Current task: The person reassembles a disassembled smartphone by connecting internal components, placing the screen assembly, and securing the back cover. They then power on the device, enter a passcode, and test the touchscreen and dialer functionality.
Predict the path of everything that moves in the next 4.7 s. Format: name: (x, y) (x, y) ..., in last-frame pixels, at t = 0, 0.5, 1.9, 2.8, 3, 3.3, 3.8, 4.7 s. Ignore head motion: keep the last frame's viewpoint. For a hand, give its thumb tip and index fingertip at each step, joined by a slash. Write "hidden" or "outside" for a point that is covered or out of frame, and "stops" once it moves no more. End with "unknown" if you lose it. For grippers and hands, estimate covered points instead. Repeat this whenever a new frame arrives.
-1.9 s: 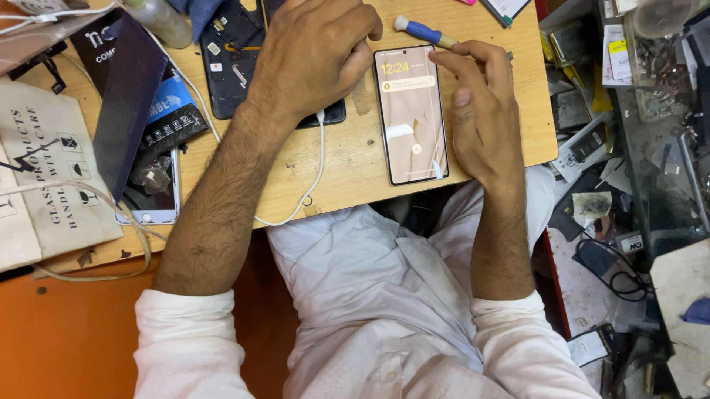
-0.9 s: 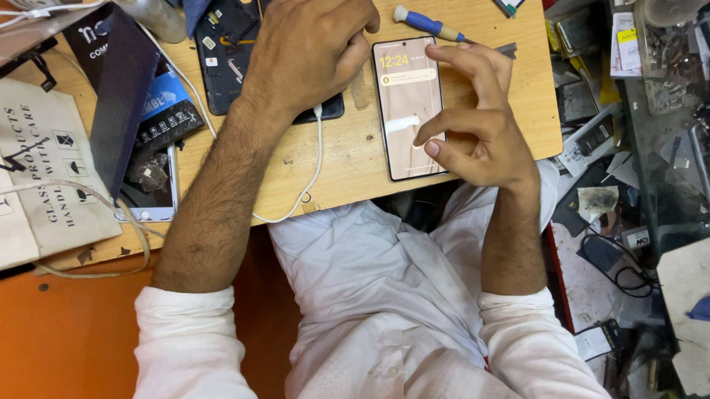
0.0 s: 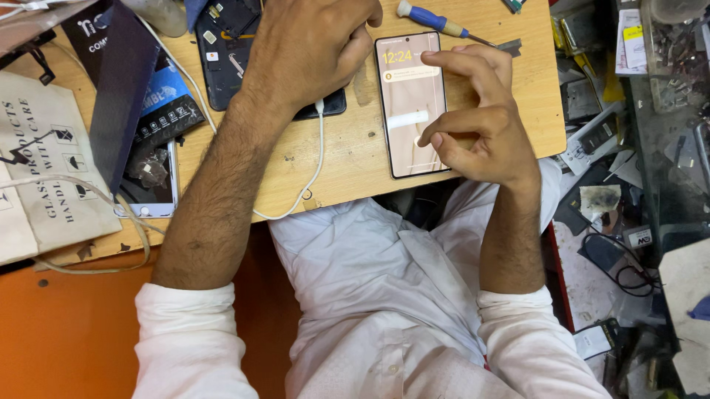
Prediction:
left hand: (353, 33)/(359, 26) (353, 34)/(361, 27) (355, 33)/(361, 24) (364, 47)/(375, 26) (362, 44)/(372, 27) (360, 39)/(369, 26) (363, 41)/(368, 25) (357, 40)/(359, 32)
right hand: (433, 145)/(425, 139) (434, 144)/(426, 137) (448, 151)/(437, 142) (438, 140)/(415, 126) (443, 137)/(418, 124) (458, 124)/(437, 120) (457, 134)/(433, 128) (454, 143)/(427, 138)

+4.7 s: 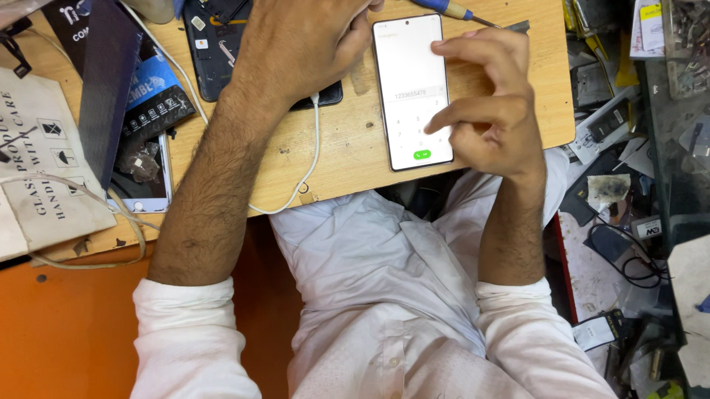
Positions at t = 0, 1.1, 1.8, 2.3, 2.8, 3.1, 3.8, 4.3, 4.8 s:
left hand: (356, 17)/(358, 9) (357, 16)/(347, 17) (350, 14)/(338, 24) stops
right hand: (459, 130)/(431, 124) (444, 151)/(407, 147) (454, 128)/(441, 124) (448, 134)/(416, 130) (448, 122)/(423, 118) (455, 111)/(437, 110) (434, 118)/(411, 112) (457, 104)/(432, 95) (451, 115)/(434, 116)

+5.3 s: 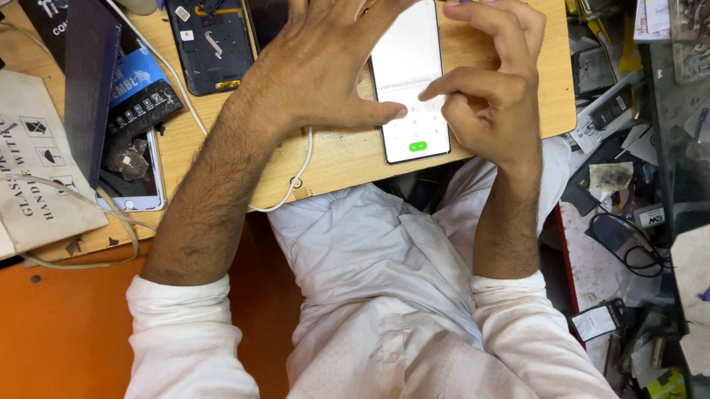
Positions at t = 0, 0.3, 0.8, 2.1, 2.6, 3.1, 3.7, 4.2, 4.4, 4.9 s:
left hand: (393, 118)/outside (386, 103)/outside (389, 114)/outside unknown
right hand: (454, 101)/(427, 91) (457, 91)/(434, 86) (450, 110)/(433, 112) (449, 60)/(424, 26) (426, 67)/(408, 19) (419, 52)/(400, 21) (425, 127)/(401, 98) (427, 100)/(396, 85) (422, 104)/(392, 87) (443, 114)/(423, 102)

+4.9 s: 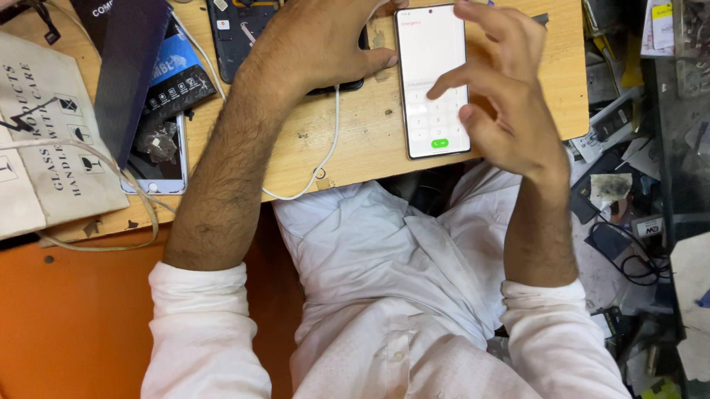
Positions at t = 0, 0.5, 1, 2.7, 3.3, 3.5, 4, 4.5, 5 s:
smartphone display panel: (434, 81) (434, 82) (431, 86) (429, 84) (423, 85) (412, 92) (392, 105) (397, 96) (393, 104)
smartphone chassis with battery: hidden hidden hidden (462, 76) (443, 92) (431, 105) (428, 110) (429, 118) (433, 118)
left hand: (395, 59)/(391, 10) (399, 74)/(401, 8) (398, 77)/(394, 18) (445, 57)/outside (448, 51)/outside (449, 49)/outside (439, 29)/(413, 44) (439, 47)/(456, 9) (451, 43)/(443, 54)
right hand: (464, 110)/(446, 98) (489, 134)/(494, 99) (479, 141)/(485, 106) (436, 171)/(488, 128) (413, 179)/(442, 154) (401, 183)/(419, 162) (387, 181)/(413, 154) (376, 193)/(403, 163) (377, 190)/(406, 165)

